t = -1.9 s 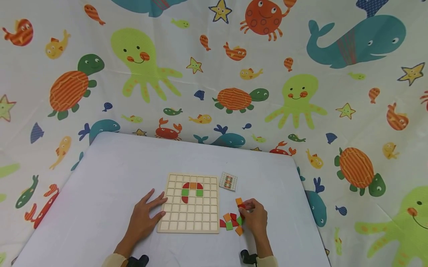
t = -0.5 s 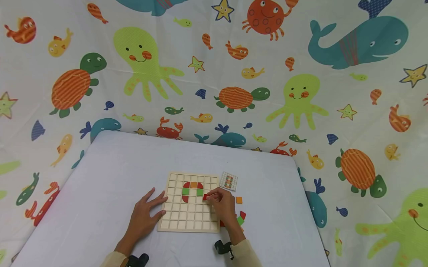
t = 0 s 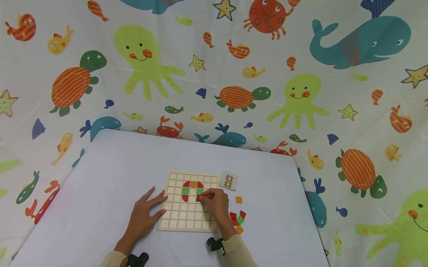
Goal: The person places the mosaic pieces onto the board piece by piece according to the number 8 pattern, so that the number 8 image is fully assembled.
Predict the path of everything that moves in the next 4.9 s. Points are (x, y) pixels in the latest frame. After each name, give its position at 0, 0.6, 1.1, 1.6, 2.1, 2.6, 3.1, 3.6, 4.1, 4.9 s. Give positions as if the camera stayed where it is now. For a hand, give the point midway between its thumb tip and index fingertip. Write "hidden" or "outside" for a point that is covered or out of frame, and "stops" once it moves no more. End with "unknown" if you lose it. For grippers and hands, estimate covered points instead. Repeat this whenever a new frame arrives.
orange square mosaic piece: (239, 200) (239, 200) (239, 199) (238, 199) (238, 201) (227, 198) (208, 196) (195, 195) (193, 198) (191, 198)
right hand: (196, 198) (202, 195) (229, 194) (234, 198) (234, 201) (224, 198) (205, 194) (192, 193) (190, 196) (189, 197)

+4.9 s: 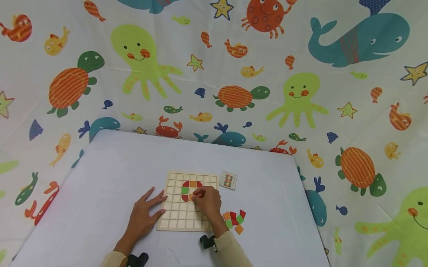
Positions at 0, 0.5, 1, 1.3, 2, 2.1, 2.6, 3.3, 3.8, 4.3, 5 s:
red quarter-circle mosaic piece: (233, 214) (233, 214) (233, 214) (233, 214) (233, 214) (232, 215) (235, 212) (220, 209) (197, 203) (185, 206) (183, 206)
right hand: (188, 196) (189, 197) (192, 197) (209, 199) (230, 214) (229, 215) (227, 214) (216, 207) (195, 201) (182, 204) (180, 204)

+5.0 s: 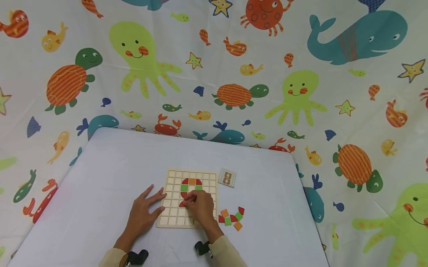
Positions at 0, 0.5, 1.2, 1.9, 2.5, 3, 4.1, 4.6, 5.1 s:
orange square mosaic piece: (225, 213) (225, 213) (225, 213) (225, 213) (224, 211) (211, 201) (190, 203) stops
right hand: (179, 202) (195, 197) (225, 206) (223, 212) (223, 212) (208, 203) (188, 202) (194, 199) (226, 203)

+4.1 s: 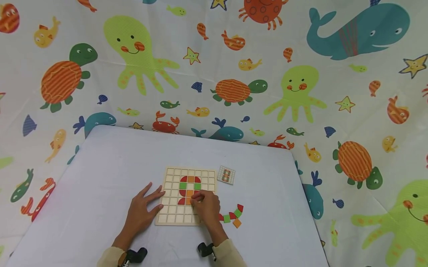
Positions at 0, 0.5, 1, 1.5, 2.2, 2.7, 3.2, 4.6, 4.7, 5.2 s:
red quarter-circle mosaic piece: (240, 208) (240, 208) (240, 207) (239, 206) (235, 204) (225, 199) (215, 200) (208, 199) stops
right hand: (187, 200) (193, 197) (225, 201) (237, 207) (232, 204) (220, 203) (211, 201) (200, 201) stops

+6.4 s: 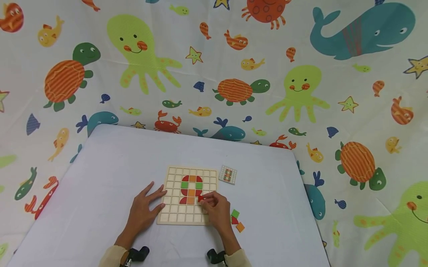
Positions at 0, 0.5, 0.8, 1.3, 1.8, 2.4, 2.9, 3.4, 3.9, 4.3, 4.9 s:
green square mosaic piece: (229, 219) (229, 219) (229, 219) (229, 219) (229, 219) (228, 219) (229, 219) (218, 215) (192, 210) (183, 209) (182, 208)
right hand: (198, 199) (196, 203) (196, 203) (203, 200) (224, 203) (226, 220) (226, 221) (216, 216) (190, 210) (181, 208) (180, 207)

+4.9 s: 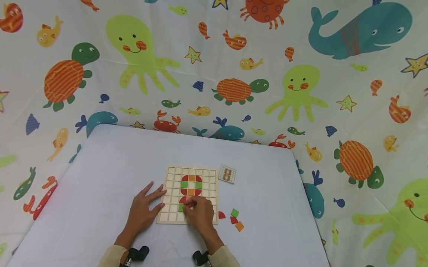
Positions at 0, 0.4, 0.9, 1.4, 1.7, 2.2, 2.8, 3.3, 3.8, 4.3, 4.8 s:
green square mosaic piece: (235, 213) (235, 213) (235, 213) (235, 213) (235, 212) (233, 212) (206, 208) (198, 209) stops
right hand: (179, 207) (181, 204) (212, 199) (235, 206) (233, 211) (229, 213) (204, 208) (195, 207) (193, 207) (204, 204) (225, 208)

